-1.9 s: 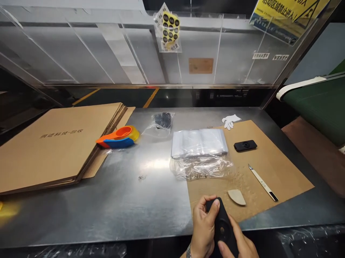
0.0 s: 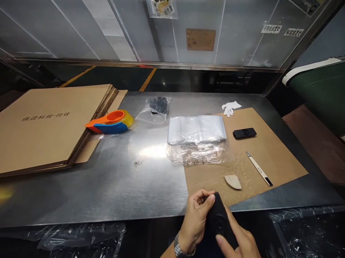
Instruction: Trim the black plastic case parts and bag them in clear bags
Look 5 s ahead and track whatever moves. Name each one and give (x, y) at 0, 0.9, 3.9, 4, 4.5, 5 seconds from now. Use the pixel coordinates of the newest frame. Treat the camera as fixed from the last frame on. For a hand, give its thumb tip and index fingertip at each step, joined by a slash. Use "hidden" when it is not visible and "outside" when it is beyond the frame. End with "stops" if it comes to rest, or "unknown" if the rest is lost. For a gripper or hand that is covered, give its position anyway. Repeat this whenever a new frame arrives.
black plastic case part: (218, 224) (221, 214) (213, 213) (215, 214) (216, 217) (219, 223)
left hand: (216, 194)/(215, 196) (205, 187)/(210, 183) (214, 220)/(210, 191) (217, 225)/(212, 194) (216, 226)/(209, 201) (221, 229)/(217, 197)
right hand: (220, 236)/(220, 205) (223, 222)/(220, 198) (232, 202)/(229, 179) (217, 205)/(213, 185) (216, 212)/(212, 198) (223, 188)/(214, 199)

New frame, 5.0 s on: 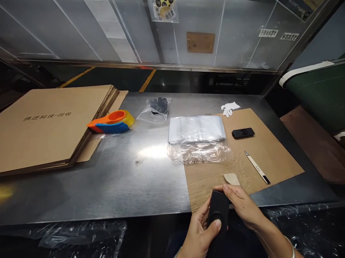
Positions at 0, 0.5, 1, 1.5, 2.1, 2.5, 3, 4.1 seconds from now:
black plastic case part: (218, 217) (216, 215) (217, 228) (219, 225) (221, 220) (220, 218) (220, 222) (221, 218)
left hand: (220, 222)/(216, 193) (218, 223)/(212, 195) (220, 236)/(213, 206) (220, 237)/(213, 199) (223, 234)/(217, 197) (222, 231)/(214, 196) (221, 234)/(212, 202) (221, 232)/(216, 197)
right hand: (222, 184)/(214, 195) (215, 206)/(212, 190) (214, 214)/(211, 205) (227, 190)/(216, 190) (229, 189)/(219, 188) (229, 191)/(219, 187) (216, 220)/(216, 203) (230, 188)/(217, 193)

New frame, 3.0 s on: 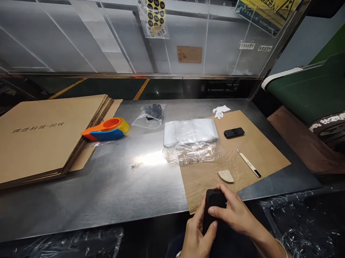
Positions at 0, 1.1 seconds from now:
right hand: (210, 209)/(211, 195) (221, 178)/(211, 186)

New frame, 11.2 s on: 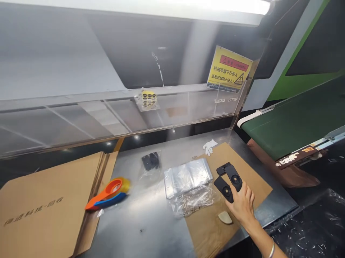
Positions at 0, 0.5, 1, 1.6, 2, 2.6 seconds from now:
black plastic case part: hidden hidden outside outside outside (194, 216)
black plastic case part: (224, 189) (216, 193) (204, 223) outside (205, 234) (216, 217)
black plastic case part: (233, 177) (222, 185) (219, 190) stops
black plastic case part: hidden hidden outside outside (196, 241) (207, 215)
right hand: (230, 196)/(231, 186) (216, 200)/(220, 191) unknown

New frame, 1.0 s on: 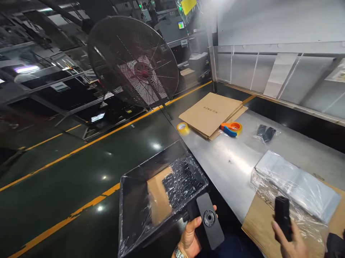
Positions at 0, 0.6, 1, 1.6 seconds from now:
black plastic case part: (210, 219) (223, 216) (249, 221) (275, 212)
black plastic case part: (290, 233) (244, 218) (294, 241) (312, 257)
black plastic case part: (192, 211) (232, 210) (279, 228) (297, 236)
left hand: (201, 219)/(211, 210) (229, 212)/(233, 205) (255, 220)/(256, 211) (282, 219)/(271, 203)

